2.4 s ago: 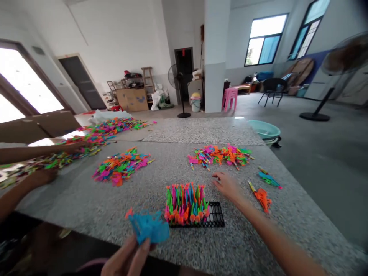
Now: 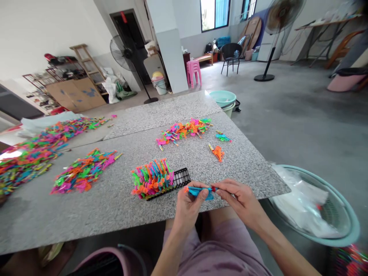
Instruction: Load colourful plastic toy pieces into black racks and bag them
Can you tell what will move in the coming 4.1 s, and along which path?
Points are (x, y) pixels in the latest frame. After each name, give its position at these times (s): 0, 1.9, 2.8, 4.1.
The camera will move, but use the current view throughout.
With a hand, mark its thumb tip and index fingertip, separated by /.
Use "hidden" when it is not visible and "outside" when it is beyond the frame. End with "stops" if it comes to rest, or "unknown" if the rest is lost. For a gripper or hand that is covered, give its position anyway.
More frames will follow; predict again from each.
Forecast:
blue toy piece: (201, 192) (171, 168) (168, 164) (168, 164)
orange toy piece: (217, 153) (217, 153) (216, 155) (173, 178)
left hand: (209, 190)/(209, 191) (175, 184)/(176, 175) (174, 183)/(173, 177) (176, 178)/(177, 172)
right hand: (217, 191)/(209, 189) (171, 174)/(169, 173) (211, 148)/(209, 150) (185, 178)/(183, 174)

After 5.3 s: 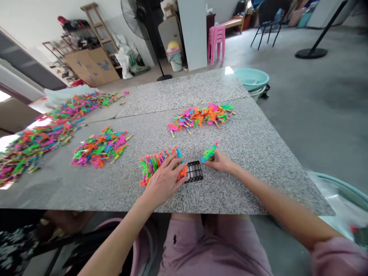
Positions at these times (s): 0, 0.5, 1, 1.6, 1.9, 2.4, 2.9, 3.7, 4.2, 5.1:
blue and green toy piece: (209, 153) (195, 155) (181, 156) (181, 156) (181, 156) (181, 156) hidden hidden hidden hidden
pink and green toy piece: hidden hidden hidden (211, 134) (210, 150) (190, 173) (186, 172) (186, 172) (186, 172) hidden
orange and green toy piece: hidden hidden hidden hidden hidden hidden hidden (212, 147) (194, 156) (185, 154)
orange toy piece: hidden hidden hidden hidden hidden hidden hidden hidden (215, 119) (200, 131)
left hand: (187, 177)/(188, 166) (186, 177)/(187, 166) (183, 175)/(187, 161) (185, 176)/(188, 162) (188, 176)/(190, 163) (186, 175)/(189, 165) (189, 176)/(190, 163) (189, 174)/(190, 162) (190, 175)/(190, 162) (186, 173)/(191, 158)

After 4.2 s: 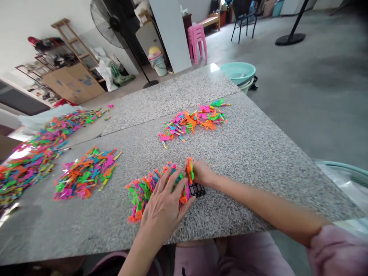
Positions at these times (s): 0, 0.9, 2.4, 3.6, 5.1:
orange and green toy piece: (190, 171) (180, 171) hidden hidden hidden
orange toy piece: (208, 124) (193, 140) (188, 191) (188, 189) hidden
green and pink toy piece: hidden hidden (221, 143) (207, 167) (186, 184)
orange and green toy piece: hidden hidden (212, 131) (212, 131) (209, 145)
right hand: (187, 176)/(185, 174) (204, 143)/(199, 143) (197, 190)/(193, 186) (201, 174)/(199, 170) (216, 151)/(212, 149)

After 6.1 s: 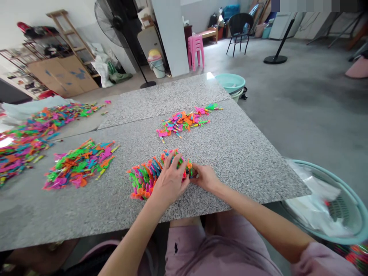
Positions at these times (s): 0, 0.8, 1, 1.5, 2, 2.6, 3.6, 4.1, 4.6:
orange and green toy piece: (190, 169) (191, 166) (194, 163) (191, 164) (189, 166) (184, 168) hidden hidden hidden
pink and green toy piece: hidden hidden hidden hidden hidden hidden (192, 162) (213, 160) (193, 153)
left hand: (187, 173)/(190, 165) (185, 172)/(189, 163) (185, 172)/(189, 163) (185, 172)/(189, 162) (185, 171)/(188, 161) (185, 169)/(185, 163) (179, 179)/(182, 170) stops
right hand: (191, 178)/(191, 174) (191, 178)/(191, 175) (191, 176)/(191, 172) (190, 177)/(191, 173) (190, 176)/(189, 172) (197, 152)/(192, 150) (200, 169)/(198, 170) (217, 162)/(218, 156) (189, 165)/(190, 163)

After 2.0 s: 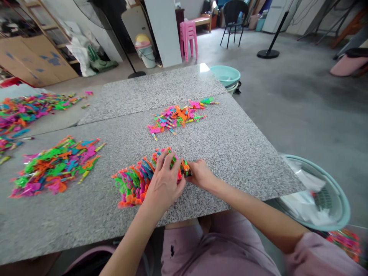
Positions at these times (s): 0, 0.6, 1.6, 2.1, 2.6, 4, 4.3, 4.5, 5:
pink and green toy piece: hidden hidden (189, 163) (211, 159) (189, 153) (173, 171) hidden hidden hidden
orange and green toy piece: hidden hidden hidden hidden hidden (186, 123) (187, 123) (193, 141) (199, 165)
left hand: (181, 174)/(184, 162) (181, 171)/(181, 163) (175, 182)/(178, 172) (175, 181)/(177, 171) (175, 181)/(178, 172) (174, 181)/(178, 173) (175, 182)/(177, 173) (177, 182)/(178, 173) (179, 181)/(180, 174)
right hand: (186, 177)/(185, 173) (193, 151)/(187, 148) (197, 169)/(194, 170) (214, 161)/(214, 155) (185, 165)/(186, 163) (196, 129)/(196, 128) (191, 130)/(190, 128) (200, 145)/(200, 141) (187, 179)/(189, 178)

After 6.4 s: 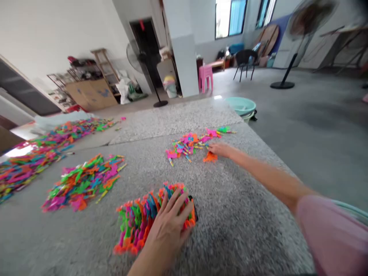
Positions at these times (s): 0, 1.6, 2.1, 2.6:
black plastic rack: (163, 219) hidden hidden (268, 269)
clear plastic bag: hidden (353, 239) (353, 239) outside
right hand: (213, 151)/(211, 153) (300, 255)/(291, 237) outside outside

